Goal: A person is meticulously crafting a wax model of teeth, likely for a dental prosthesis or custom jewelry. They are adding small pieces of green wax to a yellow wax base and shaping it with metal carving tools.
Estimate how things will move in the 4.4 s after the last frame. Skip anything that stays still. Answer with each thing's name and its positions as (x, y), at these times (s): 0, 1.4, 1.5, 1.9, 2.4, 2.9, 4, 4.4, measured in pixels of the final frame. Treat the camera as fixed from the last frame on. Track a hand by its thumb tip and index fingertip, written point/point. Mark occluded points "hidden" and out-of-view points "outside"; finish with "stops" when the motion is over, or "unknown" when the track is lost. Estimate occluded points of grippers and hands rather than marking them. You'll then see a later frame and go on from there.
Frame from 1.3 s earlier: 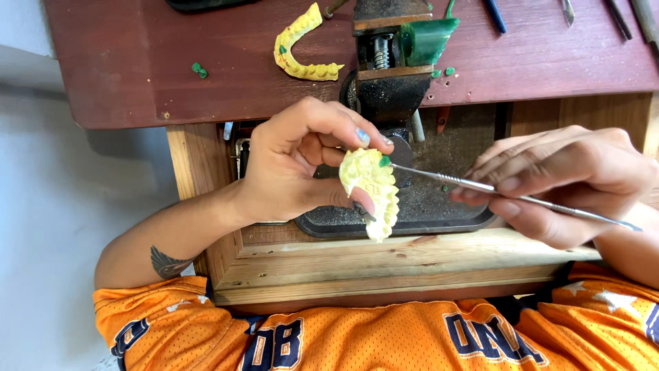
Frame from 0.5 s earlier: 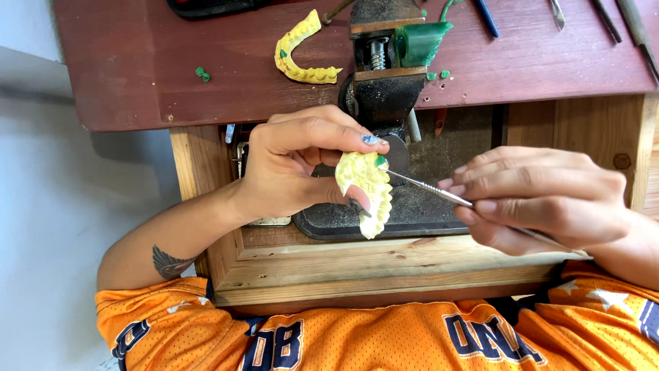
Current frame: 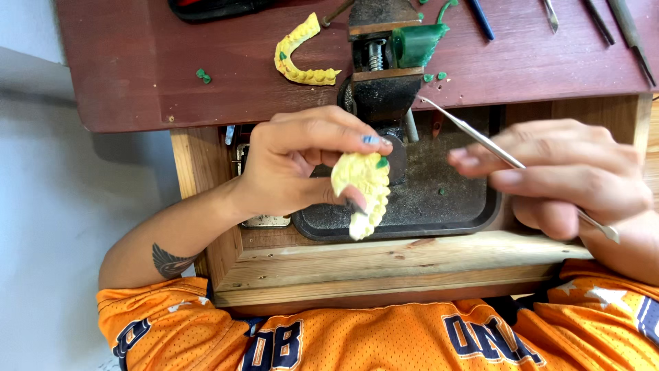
yellow dental model with thick base: (364, 190) (340, 176) (337, 168) (340, 157) (337, 129) (347, 164) (364, 207) (375, 201)
silver double-ended carving tool: (518, 166) (571, 55) (585, 48) (560, 35) (517, 13) stops
green wax tooth cap: (382, 163) (461, 74) (461, 74) (461, 74) (461, 74) (440, 112) (388, 206) (397, 206)
left hand: (359, 205)/(371, 147) (342, 182)/(339, 136) (325, 174)/(324, 118) (332, 158)/(344, 113) (269, 150)/(326, 90) (286, 192)/(337, 171) (345, 228)/(342, 216) (326, 230)/(352, 235)
right hand: (562, 225)/(500, 178) (478, 74)/(512, 85) (492, 63)/(522, 70) (542, 3)/(521, 10) unknown

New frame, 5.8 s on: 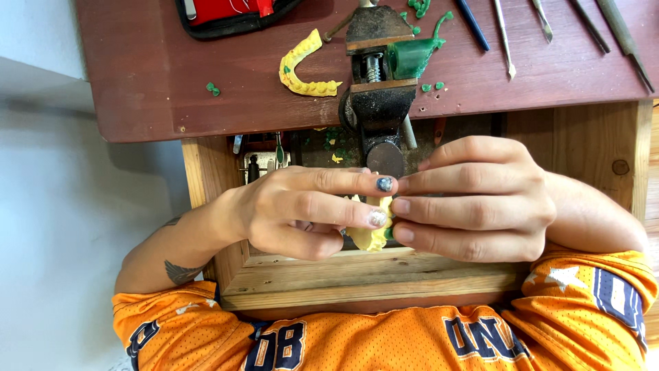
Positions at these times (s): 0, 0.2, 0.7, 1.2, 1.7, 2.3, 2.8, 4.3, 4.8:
yellow dental model with thick base: (370, 221) (373, 226) (371, 229) (350, 214) (354, 208) (359, 198) (359, 201) (370, 212) (372, 188)
green wax tooth cap: (389, 233) (396, 240) (396, 222) (398, 202) (391, 207) (378, 215) (374, 215) (376, 230) (387, 201)
left hand: (345, 236)/(340, 234) (348, 235)/(335, 246) (339, 243)/(359, 212) (345, 271)/(334, 223) (331, 255)/(336, 198) (351, 249)/(343, 185) (349, 254)/(347, 187) (347, 249)/(352, 220) (371, 222)/(379, 200)
right hand: (426, 237)/(399, 236) (427, 244)/(407, 242) (426, 235)/(403, 219) (416, 215)/(402, 196) (411, 215)/(402, 201) (406, 217)/(389, 212) (413, 220)/(386, 211) (411, 232)/(386, 228) (433, 116)/(452, 109)

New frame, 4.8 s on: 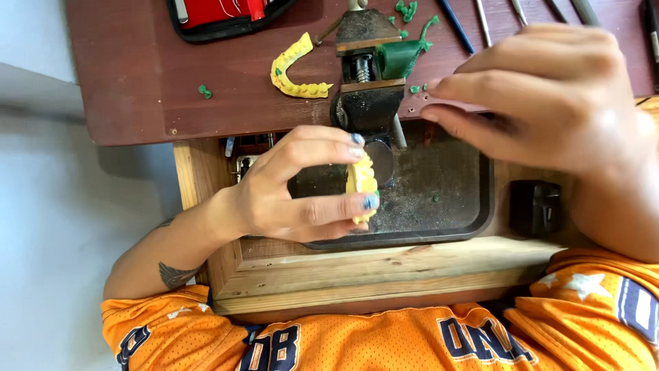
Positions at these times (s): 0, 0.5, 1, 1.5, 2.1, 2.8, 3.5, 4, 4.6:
yellow dental model with thick base: (361, 185) (364, 171) (360, 169) (358, 169) (360, 171) (360, 171) (349, 170) (320, 162) (326, 144)
green wax tooth cap: (376, 196) hidden hidden hidden hidden hidden (363, 195) (326, 172) (322, 138)
green wax tooth cap: (425, 88) (425, 88) (405, 131) (384, 178) (379, 182) (377, 182) (359, 187) (321, 158) (328, 125)
green wax tooth cap: (414, 90) (414, 90) (414, 90) (414, 90) (414, 90) (414, 90) (414, 90) (414, 90) (397, 128)
left hand: (362, 219)/(369, 197) (359, 206)/(372, 179) (367, 205)/(366, 177) (365, 204)/(362, 176) (367, 206)/(363, 178) (368, 200)/(368, 182) (368, 205)/(355, 185) (326, 210)/(312, 175) (309, 185)/(306, 134)
right hand: (419, 114)/(437, 108) (433, 97)/(427, 82) (408, 172)/(405, 165) (395, 186)/(392, 180) (397, 190)/(385, 185) (388, 200)/(397, 161) (400, 198)/(408, 151) (426, 98)/(426, 84) (426, 89)/(436, 95)

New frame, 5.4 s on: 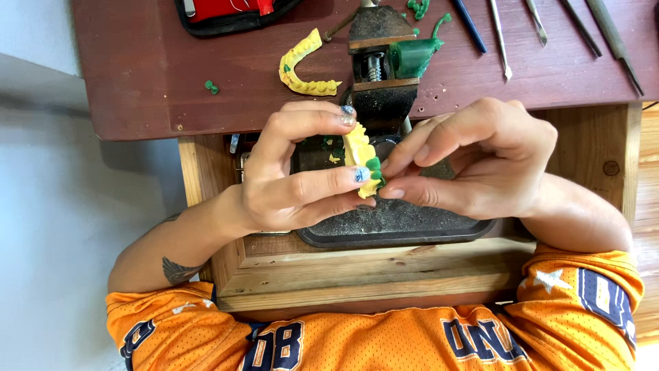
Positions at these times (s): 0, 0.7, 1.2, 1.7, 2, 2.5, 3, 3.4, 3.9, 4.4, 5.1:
yellow dental model with thick base: (361, 161) (365, 177) (369, 180) (374, 183) (374, 184) (364, 178) (359, 175) (357, 179) (357, 182) stops
green wax tooth cap: (376, 175) (379, 179) (385, 184) (389, 196) (385, 198) (380, 207) (380, 201) (381, 207) (379, 210) hidden hidden
green wax tooth cap: (373, 164) (380, 167) (386, 171) (390, 184) (389, 186) (378, 198) (377, 194) (377, 202) stops
green wax tooth cap: (382, 183) (387, 196) (383, 195) (384, 205) (381, 208) hidden hidden hidden hidden hidden hidden
left hand: (365, 197)/(359, 174) (361, 221)/(364, 173) (366, 220)/(371, 180) (366, 226)/(374, 194) (362, 223)/(371, 192) (363, 207)/(363, 206) (363, 202)/(362, 202) (360, 208)/(362, 211) (348, 214)/(361, 214) (339, 215)/(362, 214) (351, 214)/(360, 217)
right hand: (394, 197)/(429, 158) (428, 219)/(429, 223) (418, 232)/(417, 229) (431, 224)/(425, 227) (402, 209)/(410, 206) (380, 215)/(385, 198) (381, 217)/(385, 194) (384, 222)/(379, 197) (383, 221)/(382, 204) (393, 217)/(381, 204) (388, 218)/(381, 201)

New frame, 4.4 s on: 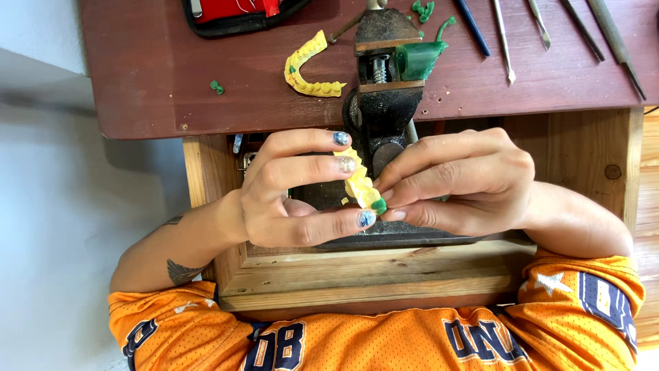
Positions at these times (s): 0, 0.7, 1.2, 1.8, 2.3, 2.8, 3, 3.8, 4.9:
yellow dental model with thick base: (360, 182) (359, 185) (358, 185) (360, 184) (360, 186) (359, 184) (360, 180) (349, 191) (360, 180)
green wax tooth cap: hidden hidden hidden hidden hidden hidden (380, 204) (364, 185) (380, 198)
green wax tooth cap: (379, 205) (380, 206) (379, 207) (380, 206) (380, 207) (379, 205) (377, 194) (376, 184) (380, 189)
green wax tooth cap: hidden hidden hidden hidden hidden hidden hidden (351, 189) (377, 206)
left hand: (343, 215)/(365, 213) (354, 214)/(364, 217) (333, 222)/(365, 218) (356, 214)/(363, 215) (339, 220)/(365, 218) (362, 213)/(363, 214) (365, 214)/(363, 204) (312, 188)/(349, 162) (354, 221)/(328, 190)
right hand: (397, 217)/(385, 204) (391, 218)/(384, 202) (393, 219)/(384, 206) (389, 217)/(388, 203) (388, 215)/(387, 203) (385, 217)/(387, 201) (385, 223)/(385, 199) (384, 207)/(402, 187) (380, 215)/(381, 194)

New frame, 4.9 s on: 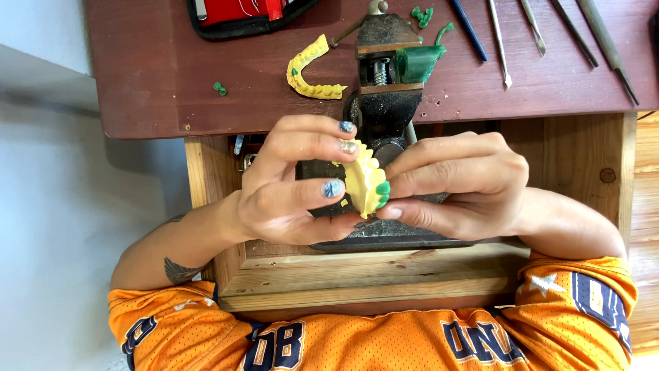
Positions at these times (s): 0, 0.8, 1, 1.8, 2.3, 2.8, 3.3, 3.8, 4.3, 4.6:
green wax tooth cap: (383, 189) (386, 192) (381, 192) (369, 191) (373, 189) (377, 186) (387, 189) (389, 190) (385, 191) (382, 185)
green wax tooth cap: (380, 205) (385, 206) (394, 205) (477, 192) (476, 192) (415, 194) (391, 205) (387, 205) (385, 206) (381, 202)
left hand: (357, 221)/(333, 189) (365, 213)/(335, 205) (363, 218)/(328, 206) (359, 222)/(314, 202) (358, 224)/(317, 199) (363, 221)/(324, 196) (368, 221)/(337, 196) (370, 220)/(339, 199) (370, 218)/(342, 203) (367, 216)/(343, 197)
right hand: (383, 215)/(383, 194) (388, 217)/(384, 197) (397, 218)/(391, 193) (485, 199)/(451, 197) (485, 198)/(452, 196) (416, 207)/(409, 186) (392, 216)/(392, 195) (392, 215)/(390, 198) (392, 210)/(389, 199) (389, 210)/(387, 192)

